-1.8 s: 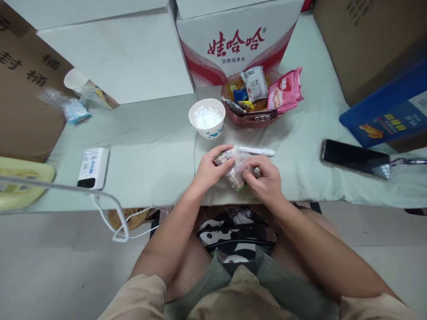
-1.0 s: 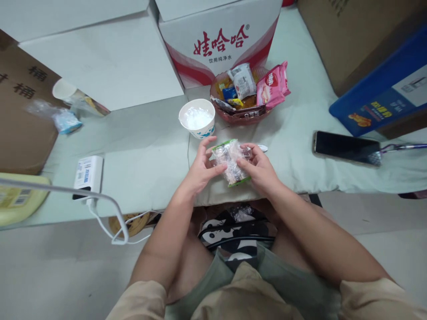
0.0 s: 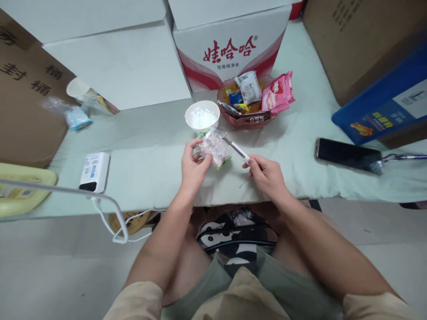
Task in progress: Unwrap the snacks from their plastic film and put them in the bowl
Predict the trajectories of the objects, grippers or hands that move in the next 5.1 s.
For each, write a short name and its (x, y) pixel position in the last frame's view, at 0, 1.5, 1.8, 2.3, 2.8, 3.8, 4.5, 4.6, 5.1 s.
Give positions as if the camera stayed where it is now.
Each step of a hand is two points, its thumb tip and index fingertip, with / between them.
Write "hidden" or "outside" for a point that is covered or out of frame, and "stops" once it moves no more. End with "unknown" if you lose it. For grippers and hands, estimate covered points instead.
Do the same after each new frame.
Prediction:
green-edged cracker packet: (215, 148) (231, 172) (232, 172) (239, 174) (237, 174) (243, 171) (256, 83) (243, 88) (239, 105)
clear plastic film: (214, 147) (234, 199) (236, 199) (235, 199) (232, 192) (243, 176) (218, 175) stops
white craft knife: (240, 152) (258, 153) stops
left hand: (211, 154)/(203, 142) (221, 165)/(216, 170) (227, 166)/(216, 175) (231, 169)/(232, 175) (234, 171)/(230, 173) (230, 157)/(224, 163) (193, 154)/(192, 156) (192, 154)/(192, 156) (195, 154)/(195, 155)
right hand: (250, 158)/(243, 166) (239, 197)/(230, 196) (247, 172)/(244, 157) (256, 151)/(264, 128) (249, 173)/(241, 165) (246, 168)/(247, 159) (255, 102)/(246, 83) (250, 102)/(241, 78) (247, 111)/(240, 101)

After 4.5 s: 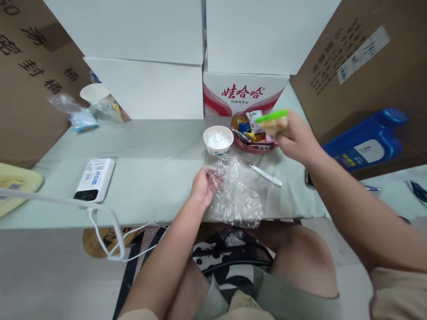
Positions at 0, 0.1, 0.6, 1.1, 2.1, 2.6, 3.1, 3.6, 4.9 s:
green-edged cracker packet: (272, 123) (257, 123) (249, 133) (257, 131) stops
clear plastic film: (235, 191) (235, 191) (236, 194) (235, 194) (224, 191) (235, 191) (237, 192) (241, 191) (227, 182)
left hand: (213, 170)/(212, 171) (213, 170)/(212, 171) (215, 170)/(215, 171) (211, 167)/(213, 172) (188, 167)/(180, 163) (216, 212)/(221, 186) (208, 189)/(210, 173) (217, 183)/(218, 188) (197, 171)/(194, 165)
right hand: (273, 136)/(265, 122) (264, 135)/(257, 116) (257, 139)/(250, 130) (265, 145)/(259, 136) (247, 216)/(240, 216) (266, 179)/(258, 175) (266, 185)/(260, 192) (267, 173)/(264, 178) (254, 180)/(251, 165)

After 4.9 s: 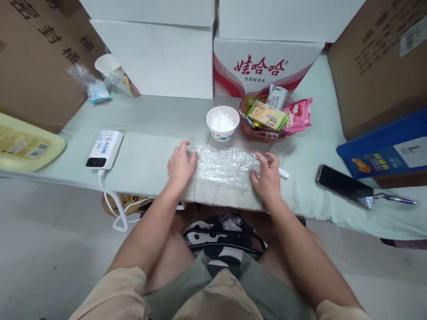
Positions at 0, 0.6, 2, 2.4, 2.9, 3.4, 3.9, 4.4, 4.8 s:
clear plastic film: (225, 167) (224, 184) (226, 169) (224, 169) (223, 175) (220, 178) (221, 179) (225, 164) (225, 168)
left hand: (195, 152)/(193, 146) (209, 164)/(210, 147) (217, 161)/(218, 161) (214, 161)/(216, 155) (211, 164)/(210, 162) (211, 158)/(212, 161) (209, 164)/(205, 146) (216, 159)/(215, 154) (212, 159)/(210, 154)
right hand: (254, 170)/(253, 153) (237, 181)/(238, 158) (240, 164)/(237, 161) (234, 168)/(235, 159) (242, 169)/(242, 157) (234, 192)/(221, 172) (231, 175)/(239, 152) (234, 165)/(238, 167) (239, 167)/(238, 163)

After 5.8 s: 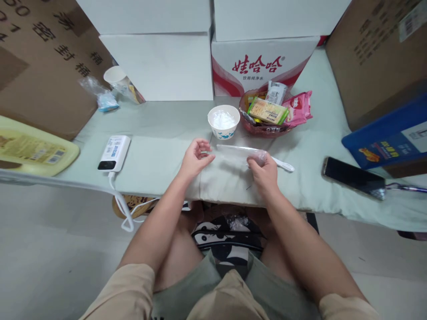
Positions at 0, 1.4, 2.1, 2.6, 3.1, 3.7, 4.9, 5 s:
clear plastic film: (240, 154) (220, 121) (221, 122) (220, 125) (219, 128) hidden (221, 123) (221, 123)
yellow snack packet: (133, 93) (133, 93) (133, 93) (133, 93) (133, 93) (133, 93) (154, 121) (189, 125)
clear plastic film: (128, 91) (128, 91) (128, 91) (128, 91) (128, 91) (128, 91) (148, 117) (183, 120)
left hand: (217, 157)/(207, 148) (216, 152)/(216, 153) (214, 155)/(213, 159) (214, 152)/(212, 156) (216, 156)/(215, 159) (206, 149)/(205, 153) (117, 137)/(124, 142) (131, 130)/(148, 133)
right hand: (247, 159)/(251, 161) (229, 120)/(229, 116) (228, 110)/(228, 111) unknown

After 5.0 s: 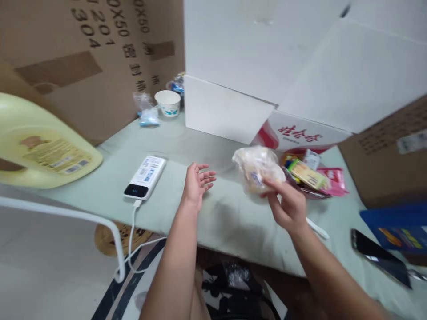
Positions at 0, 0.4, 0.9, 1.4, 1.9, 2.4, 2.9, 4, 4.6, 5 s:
white craft knife: (318, 229) (318, 229) (318, 229) (318, 229) (318, 229) (318, 229) (320, 212) (300, 214) (304, 217) (304, 217)
yellow snack packet: (259, 174) (291, 204) (313, 217) (304, 221) (303, 217) (296, 209) (288, 202) (285, 216) (285, 215) (284, 219)
clear plastic film: (257, 169) (293, 201) (321, 225) (308, 224) (309, 216) (304, 209) (296, 205) (294, 217) (292, 207) (294, 221)
left hand: (199, 164)/(209, 168) (283, 184)/(281, 183) (301, 211)/(295, 208) (304, 214)/(293, 201) (301, 213)/(282, 199) (307, 222)/(284, 199) (294, 217)/(280, 191) (289, 214)/(279, 205) (273, 205)/(263, 211) (280, 221)/(271, 222)
right hand: (263, 193)/(253, 181) (293, 231)/(300, 209) (318, 230)/(317, 233) (300, 217)/(298, 205) (311, 217)/(307, 216) (301, 220)/(297, 213) (325, 219)/(315, 215) (309, 222)/(303, 211) (299, 236)/(294, 234) (279, 268)/(271, 268)

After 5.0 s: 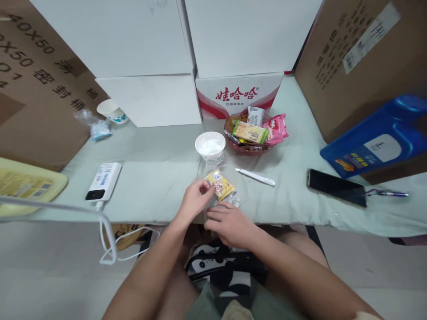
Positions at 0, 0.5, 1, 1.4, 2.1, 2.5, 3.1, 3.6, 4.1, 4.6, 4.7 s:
yellow snack packet: (220, 185) (226, 178) (238, 169) (254, 172) (234, 122) (231, 121) (236, 125) stops
clear plastic film: (219, 184) (216, 195) (225, 191) (207, 195) (196, 193) (195, 190) (185, 185) (221, 193) (226, 195) (222, 200) (222, 202)
left hand: (216, 188)/(209, 191) (207, 182)/(203, 183) (213, 177)/(212, 178) (186, 176)/(185, 177) (180, 176)/(180, 178) (180, 176)/(181, 177) (164, 179)/(169, 184) (195, 172)/(191, 168) (200, 177)/(193, 164) (191, 184)/(190, 182) (188, 184)/(185, 186)
right hand: (214, 227)/(207, 228) (223, 190)/(225, 173) (236, 180)/(238, 171) (260, 173)/(259, 174) (231, 118)/(241, 115) (226, 125)/(234, 122) (227, 151)/(227, 149) (247, 173)/(255, 161) (255, 179)/(267, 164) (259, 185)/(257, 180) (264, 184)/(263, 183)

